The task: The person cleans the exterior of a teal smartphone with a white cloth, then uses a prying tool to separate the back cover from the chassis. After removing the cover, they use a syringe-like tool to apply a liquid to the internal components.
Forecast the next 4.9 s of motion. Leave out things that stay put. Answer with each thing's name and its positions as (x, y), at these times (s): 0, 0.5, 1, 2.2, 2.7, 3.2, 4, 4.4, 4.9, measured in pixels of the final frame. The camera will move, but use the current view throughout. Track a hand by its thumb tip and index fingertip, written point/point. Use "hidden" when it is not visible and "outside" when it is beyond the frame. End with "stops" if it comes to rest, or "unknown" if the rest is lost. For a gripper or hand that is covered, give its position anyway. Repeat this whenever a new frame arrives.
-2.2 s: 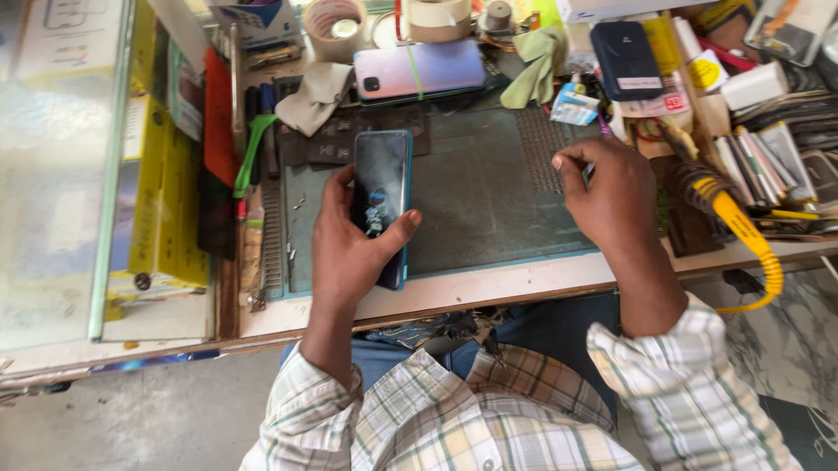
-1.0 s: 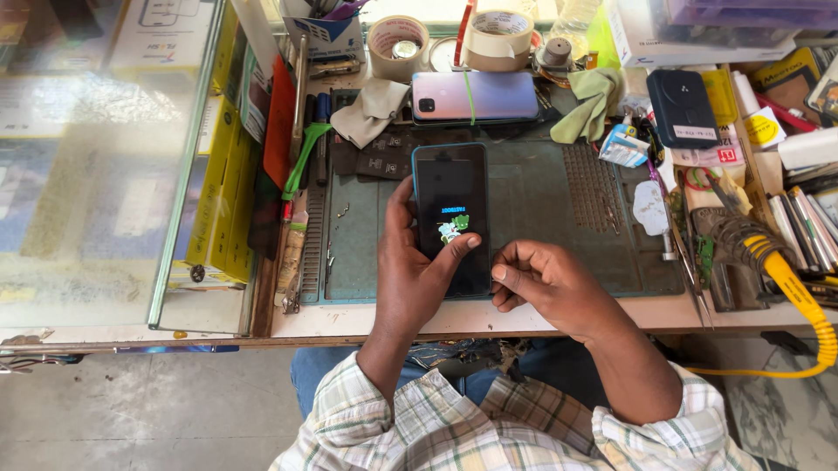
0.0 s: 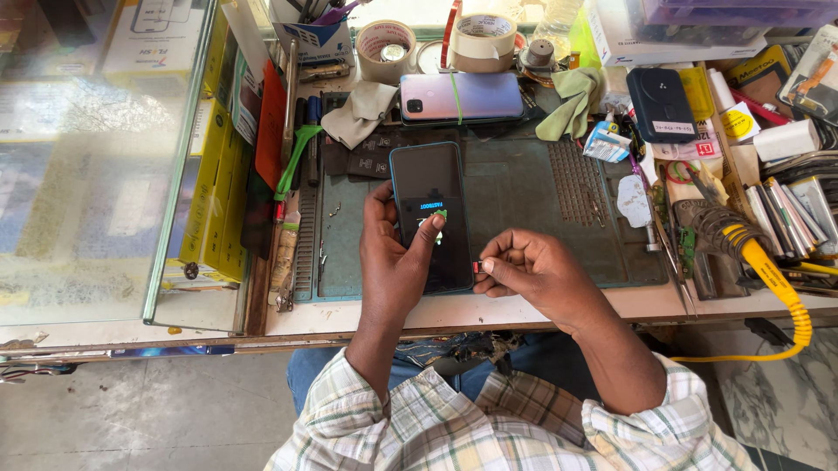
teal smartphone: (431, 216) (427, 213) (436, 221) (465, 235) (464, 254) (461, 249) stops
flat grey prying card: (634, 200) (634, 200) (614, 146) (558, 277) (593, 270) (572, 257) (554, 254) (550, 261) (546, 264)
small SIM card tray: (478, 267) (519, 212) (540, 171) stops
left hand: (439, 216)/(406, 183) (434, 213)/(396, 180) (444, 221)/(412, 185) (466, 228)/(404, 168) (462, 270)/(422, 233) (459, 256)/(417, 238) (459, 250)/(415, 239) (465, 255)/(419, 245) (467, 253)/(424, 243)
right hand: (489, 263)/(484, 261) (525, 216)/(526, 214) (605, 154)/(612, 141) (514, 287)/(526, 269) (575, 274)/(577, 228) (559, 262)/(548, 243) (538, 259)/(538, 244) (539, 265)/(536, 249) (536, 266)/(531, 247)

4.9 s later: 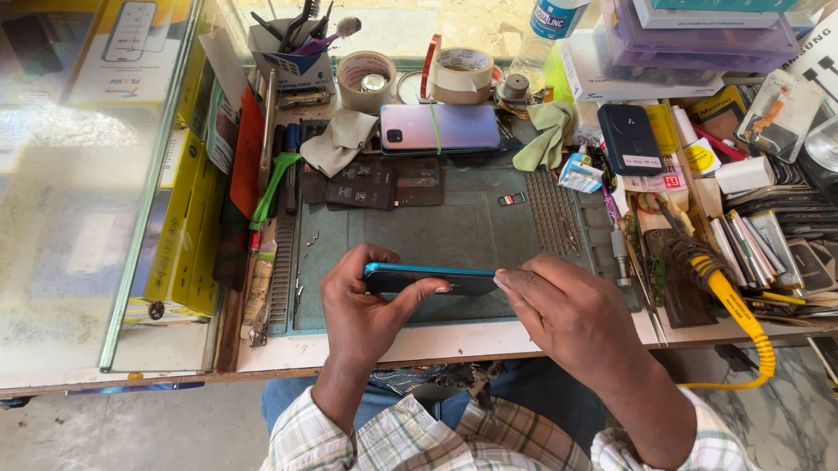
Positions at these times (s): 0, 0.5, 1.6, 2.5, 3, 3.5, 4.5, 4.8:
teal smartphone: (431, 279) (438, 281) (441, 265) (498, 256) (505, 253) (526, 249) (533, 253) (546, 257)
flat grey prying card: (519, 293) (522, 293) (485, 278) (566, 278) (553, 269) (561, 266) (558, 263) (602, 282)
left hand: (441, 282)/(398, 273) (450, 284)/(401, 273) (463, 287)/(430, 249) (536, 261)/(483, 252) (535, 264)/(498, 229) (556, 264)/(518, 227) (559, 264)/(525, 232) (568, 272)/(529, 238)
right hand: (509, 294)/(504, 276) (510, 296)/(507, 275) (466, 276)/(464, 242) (550, 265)/(553, 243) (552, 271)/(548, 243) (558, 267)/(556, 239) (582, 268)/(563, 238) (579, 267)/(591, 245)

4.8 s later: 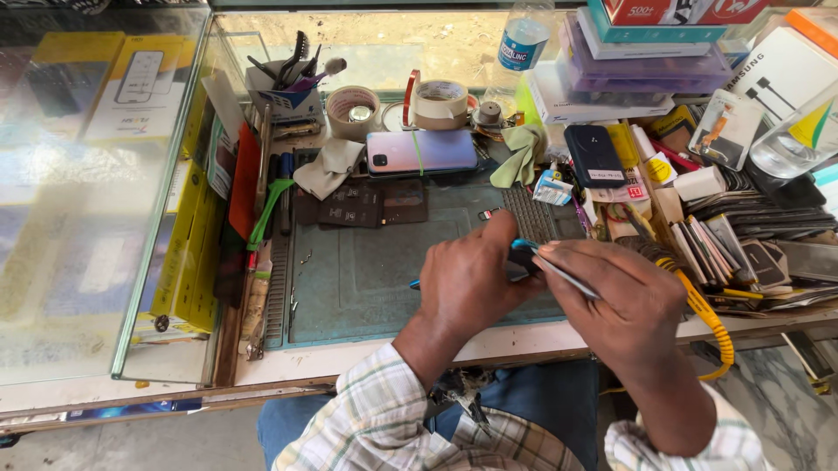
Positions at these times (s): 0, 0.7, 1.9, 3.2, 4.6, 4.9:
teal smartphone: (519, 259) (513, 264) (506, 284) (456, 290) (432, 254) (423, 265)
flat grey prying card: (566, 276) (546, 298) (580, 289) (489, 323) (512, 253) (482, 261)
left hand: (542, 274)/(503, 243) (533, 280)/(506, 244) (492, 298)/(472, 273) (469, 302)/(460, 276) (437, 252)/(436, 220) (420, 255)/(416, 236)
right hand: (546, 265)/(553, 243) (542, 286)/(529, 259) (562, 284)/(563, 268) (500, 317)/(473, 297) (478, 252)/(489, 238) (451, 260)/(457, 246)

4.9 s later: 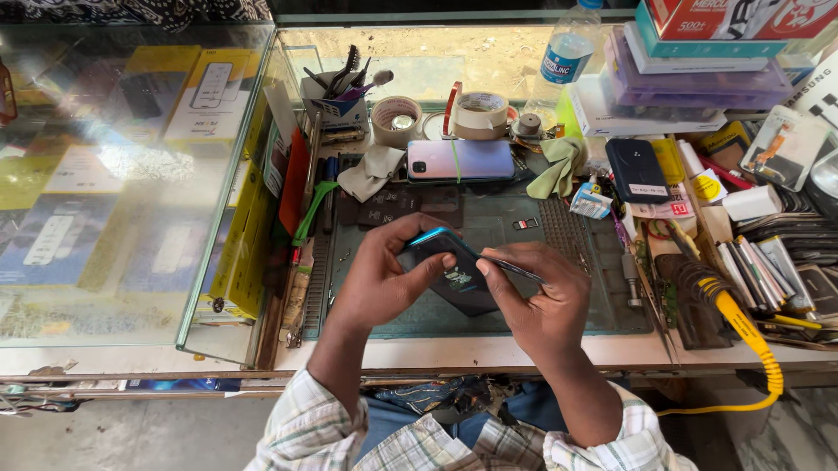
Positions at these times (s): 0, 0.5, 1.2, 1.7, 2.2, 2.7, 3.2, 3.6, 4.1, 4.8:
teal smartphone: (458, 271) (457, 274) (466, 268) (465, 266) (477, 269) stops
flat grey prying card: (516, 270) (505, 268) (535, 270) (549, 254) (559, 287) (552, 301) (533, 305) (519, 310) (556, 304) (509, 247)
left hand: (456, 261)/(453, 242) (459, 268)/(458, 248) (462, 260)/(458, 223) (460, 271)/(410, 212) (506, 319)/(455, 217) (507, 322)/(454, 221) (506, 324)/(447, 223) (494, 319)/(445, 223) (488, 336)/(448, 208) (499, 329)/(454, 220)
right hand: (486, 267)/(492, 253) (485, 271)/(489, 253) (504, 276)/(507, 262) (523, 261)/(519, 247) (519, 289)/(521, 270) (512, 295)/(533, 302) (507, 301)/(535, 310) (504, 305)/(534, 314) (525, 294)/(536, 296) (493, 259)/(499, 246)

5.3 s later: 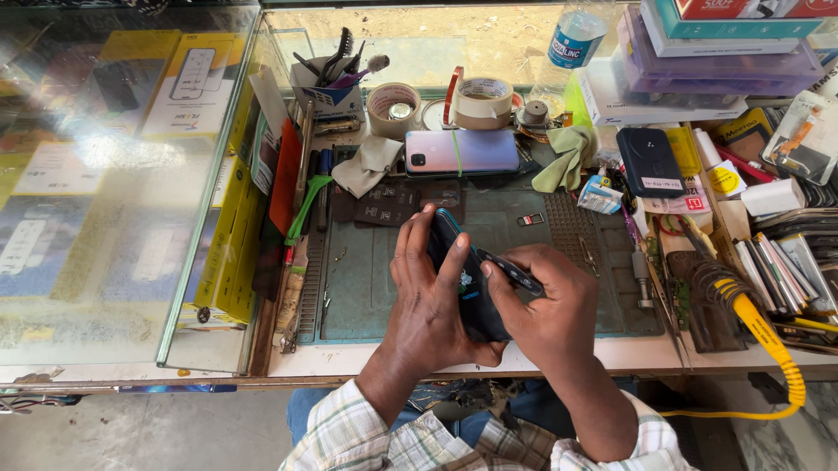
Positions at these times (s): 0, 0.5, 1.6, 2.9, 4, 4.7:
teal smartphone: (469, 277) (463, 272) (500, 316) (496, 319) (470, 321) (472, 318)
flat grey prying card: (511, 271) (492, 266) (492, 245) (492, 240) hidden hidden
left hand: (508, 336)/(462, 235) (507, 349)/(469, 235) (490, 394)/(502, 233) (485, 394)/(500, 238) (448, 407)/(518, 299) (463, 409)/(506, 333)
right hand: (490, 267)/(501, 262) (471, 251)/(485, 249) (485, 246)/(495, 243) (484, 251)/(484, 242) (444, 260)/(436, 252) (437, 264)/(430, 261)

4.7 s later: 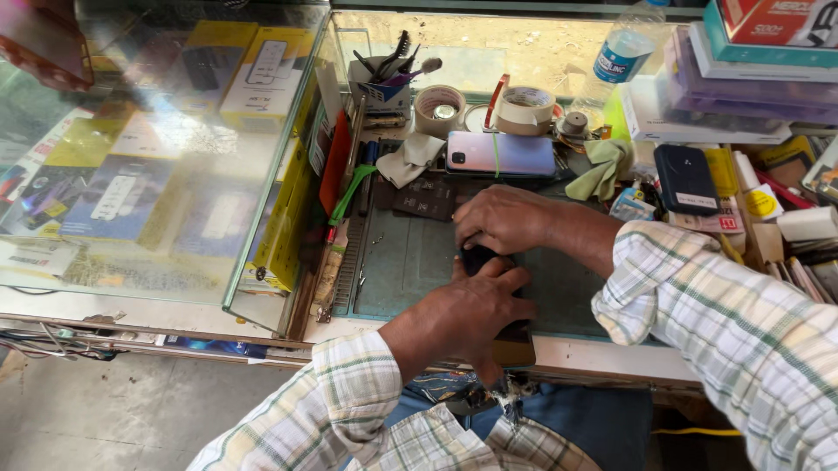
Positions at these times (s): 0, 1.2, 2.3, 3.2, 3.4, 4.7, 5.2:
teal smartphone: (499, 301) (495, 302) (495, 300) (488, 261) (491, 267) (494, 271) (497, 262)
flat grey prying card: hidden hidden (515, 198) (570, 272) stops
left hand: (482, 382)/(530, 319) (467, 380)/(531, 326) (466, 369)/(528, 321) (499, 326)/(452, 220) (493, 300)/(450, 239) (519, 322)/(454, 203) (526, 328)/(453, 197)
right hand: (471, 248)/(464, 246) (473, 247)/(465, 247) (506, 205)/(499, 200) (499, 317)/(497, 280) (507, 320)/(501, 284) (519, 342)/(511, 280) (533, 333)/(524, 289)

